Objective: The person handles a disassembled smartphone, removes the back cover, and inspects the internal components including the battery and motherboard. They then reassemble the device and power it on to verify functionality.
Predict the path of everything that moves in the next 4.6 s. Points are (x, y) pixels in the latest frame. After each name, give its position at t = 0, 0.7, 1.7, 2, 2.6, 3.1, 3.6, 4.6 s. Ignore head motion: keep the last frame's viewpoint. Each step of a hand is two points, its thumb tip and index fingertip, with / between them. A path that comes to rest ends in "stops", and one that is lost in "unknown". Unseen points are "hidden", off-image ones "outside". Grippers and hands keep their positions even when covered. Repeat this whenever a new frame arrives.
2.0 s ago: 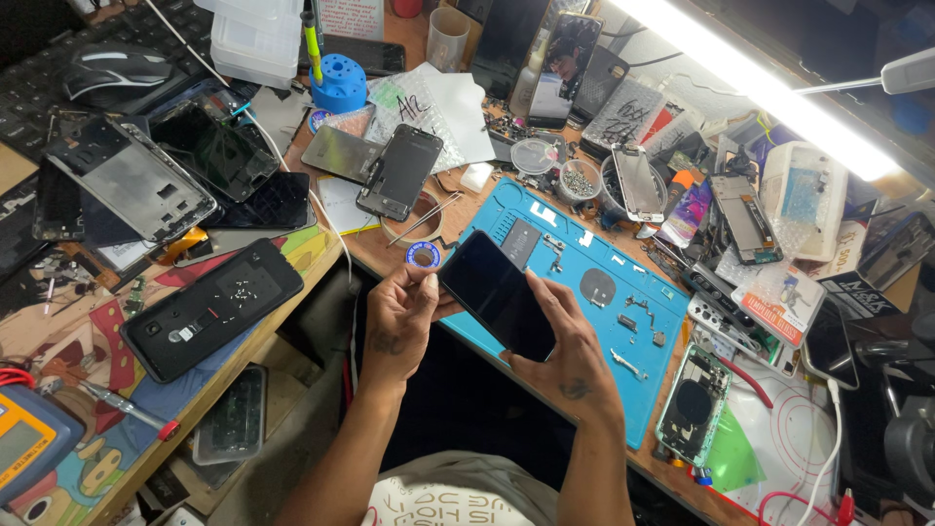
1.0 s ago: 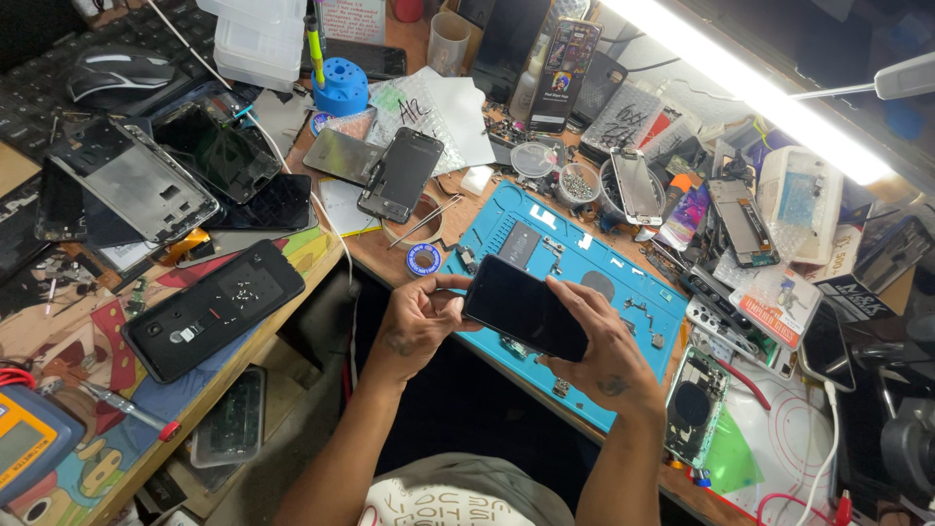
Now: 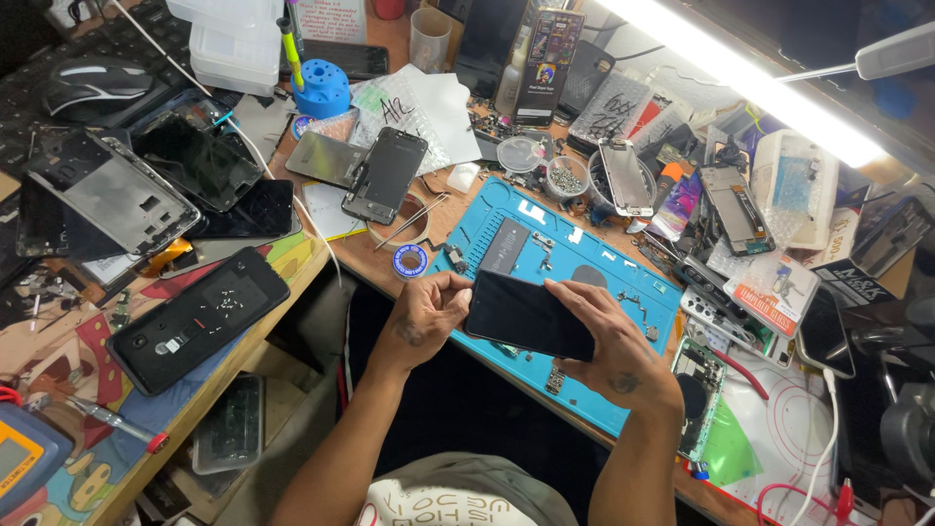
black smartphone body with screen and battery: (530, 316) (545, 321) (514, 279) (495, 273) (485, 266) (473, 269) (467, 272) (491, 293)
mint green phone housing with charging coil: (697, 399) (697, 399) (697, 399) (697, 399) (697, 399) (697, 399) (697, 399) (669, 359)
left hand: (472, 295)/(478, 295) (489, 288)/(501, 288) (500, 274)/(511, 275) (468, 265)/(480, 269) (455, 254)/(465, 257) (442, 259)/(453, 257) (436, 263)/(447, 265) (460, 281)/(467, 273)
right hand: (559, 375)/(547, 279) (584, 378)/(568, 286) (515, 351)/(552, 259) (604, 173)/(611, 140) (597, 44)/(597, 42) (583, 26)/(583, 26) (584, 26)/(585, 28) (650, 361)/(659, 354)

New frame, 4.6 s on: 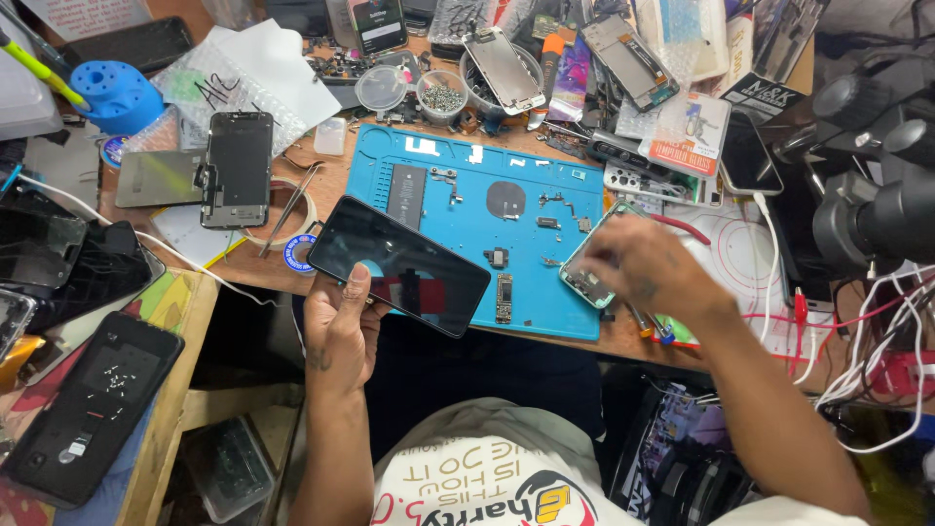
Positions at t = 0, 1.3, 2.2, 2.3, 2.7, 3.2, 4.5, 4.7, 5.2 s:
black smartphone body with screen and battery: (400, 266) (413, 279) (429, 283) (422, 281) (415, 277) (412, 268) (393, 253) (393, 255) (406, 267)
mint green phone housing with charging coil: (600, 260) (626, 275) stops
left hand: (359, 268)/(367, 255) (377, 279)/(383, 262) (397, 280)/(403, 254) (398, 280)/(405, 257) (380, 283)/(402, 264) (352, 272)/(381, 270) (334, 259)/(362, 263) (333, 266)/(363, 252) (368, 278)/(406, 279)
right hand: (585, 267)/(592, 257) (632, 327)/(633, 317) (466, 338)/(489, 263) (439, 346)/(460, 254) (422, 341)/(445, 240) outside outside (420, 62)/(423, 48) (420, 341)/(432, 224)

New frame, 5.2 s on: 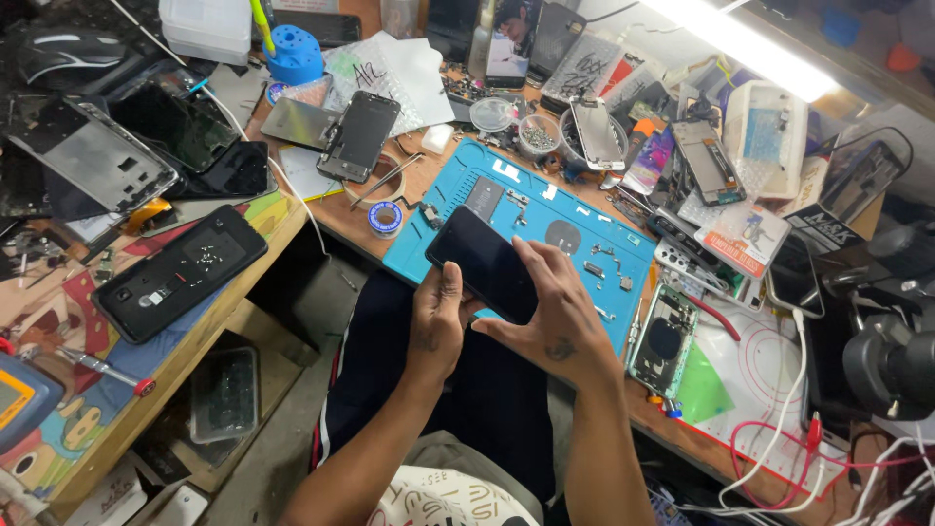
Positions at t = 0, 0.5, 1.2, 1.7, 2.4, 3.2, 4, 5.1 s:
black smartphone body with screen and battery: (485, 264) (498, 300) (495, 293) (495, 287) (476, 263) (471, 267) (500, 283) (509, 290)
left hand: (450, 263)/(478, 276) (411, 276)/(458, 270) (425, 269)/(458, 264) (432, 266)/(454, 250) (452, 266)/(452, 211) (441, 252)/(438, 215) (433, 255)/(451, 247) (438, 262)/(457, 257)
right hand: (477, 330)/(521, 234) (492, 350)/(524, 271) (491, 345)/(512, 262) (496, 336)/(512, 257) (487, 303)/(490, 252) (491, 282)/(485, 255) (516, 332)/(500, 250) (527, 341)/(501, 258)

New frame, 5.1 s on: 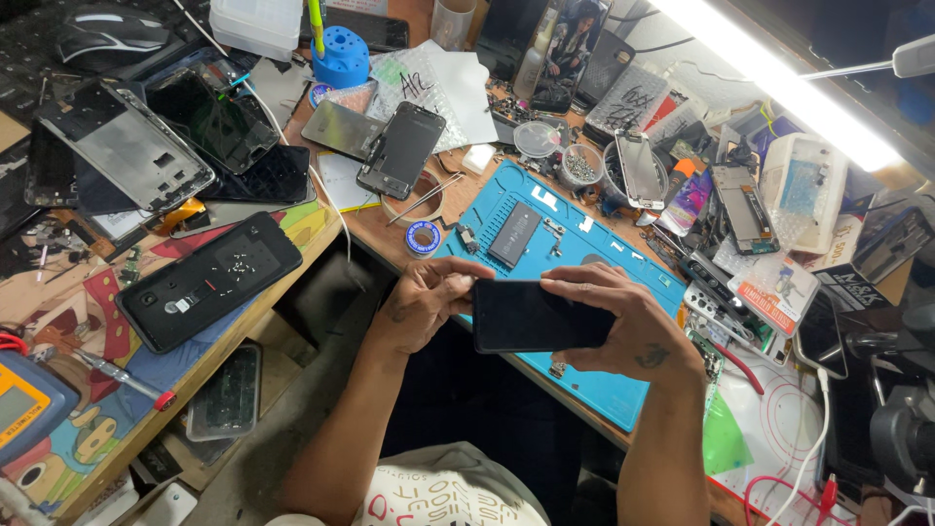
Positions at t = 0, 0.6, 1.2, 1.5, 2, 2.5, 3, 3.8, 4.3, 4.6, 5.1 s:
black smartphone body with screen and battery: (541, 316) (529, 292) (527, 286) (510, 277) (502, 267) (530, 269) (500, 270) (476, 284) (473, 296) stops
dark plastic phone rear frame: hidden hidden (512, 299) (504, 291) (502, 299) (479, 281) (448, 276) (436, 297) (438, 301) (448, 307) (453, 312)
left hand: (469, 277)/(487, 274) (497, 323)/(482, 230) (493, 309)/(476, 229) (503, 309)/(493, 240) (498, 293)/(491, 246) (462, 262)/(485, 242) (431, 253)/(455, 231) (429, 263)/(443, 246) (433, 270)/(442, 250) (447, 281)/(450, 257) (455, 291)/(451, 261)
right hand: (556, 370)/(540, 284) (532, 344)/(537, 277) (531, 329)/(533, 276) (524, 317)/(526, 270) (535, 296)/(520, 266) (566, 270)/(518, 256) (520, 282)/(489, 258) (480, 297)/(478, 279) (486, 300)/(505, 258) (585, 267)/(515, 286) (553, 261)/(489, 285)

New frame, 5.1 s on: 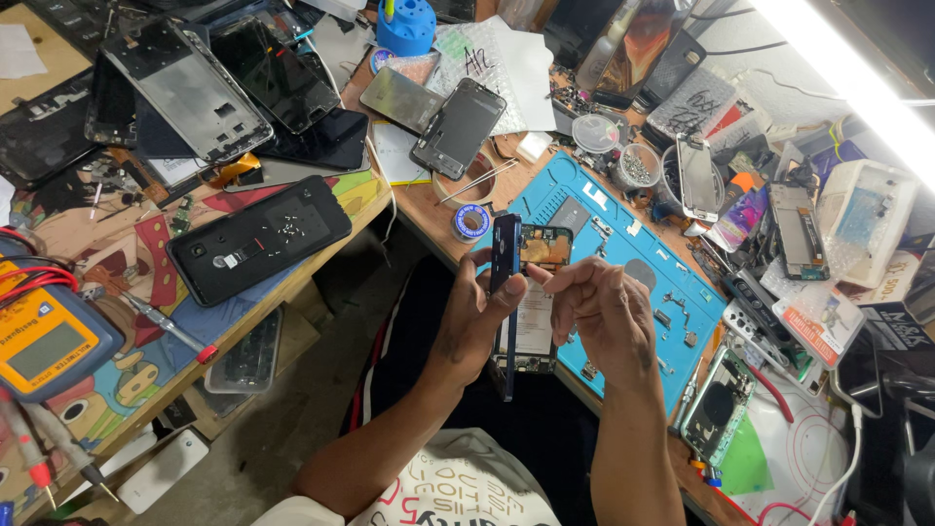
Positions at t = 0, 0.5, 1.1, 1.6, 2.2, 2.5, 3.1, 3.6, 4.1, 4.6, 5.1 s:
black smartphone body with screen and battery: (536, 298) (537, 298) (531, 293) (504, 286) (461, 258) (453, 261) (451, 265) (454, 258) (466, 262) (479, 260) (477, 272)
dark plastic phone rear frame: (505, 305) (510, 305) (495, 302) (452, 293) (187, 206) (167, 216) (116, 216) (115, 229) (129, 219) (129, 225) (141, 224)
left hand: (517, 285)/(503, 252) (524, 285)/(511, 255) (498, 277)/(497, 251) (441, 263)/(474, 242) (162, 210)/(130, 177) (155, 234)/(109, 201) (44, 225)/(82, 194) (95, 216)/(75, 198) (101, 215)/(72, 192) (118, 239)/(53, 198) (359, 274)/(358, 224)
right hand: (626, 267)/(550, 284) (628, 264)/(557, 285) (604, 273)/(598, 261) (516, 315)/(517, 275) (475, 291)/(473, 252) (468, 296)/(463, 259) (467, 297)/(461, 261) (458, 293)/(467, 259) (467, 292)/(477, 270) (486, 296)/(483, 269) (485, 311)/(482, 281)

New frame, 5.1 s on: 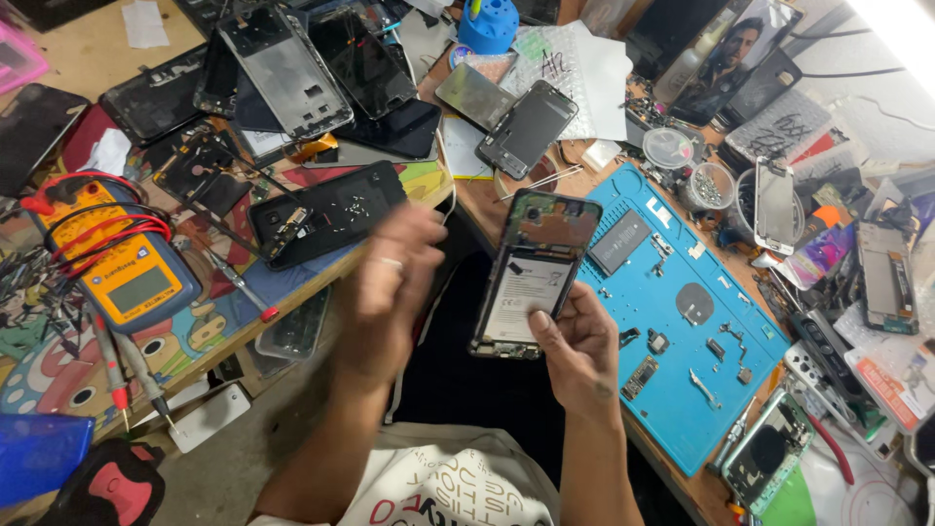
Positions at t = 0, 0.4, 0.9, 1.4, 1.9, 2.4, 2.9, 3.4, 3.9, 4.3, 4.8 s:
black smartphone body with screen and battery: (533, 275) (560, 300) (609, 327) (613, 342) (619, 353) stops
left hand: (423, 262)/(425, 214) (554, 315)/(570, 297) (599, 356)/(600, 341) (601, 368)/(607, 351) (608, 379)/(614, 358) (610, 381)/(610, 367) (607, 376)/(604, 369) (604, 368)/(609, 356) (604, 372)/(614, 359) (604, 373)/(612, 365) (605, 377)/(614, 367)
right hand: (537, 314)/(538, 284) (582, 333)/(606, 305) (756, 401)/(689, 392) (764, 401)/(695, 389) (668, 374)/(706, 333) (636, 366)/(667, 344) (636, 360)/(661, 343) (644, 362)/(684, 358) (633, 364)/(667, 357) (633, 364)/(667, 362) (643, 373)/(692, 365)

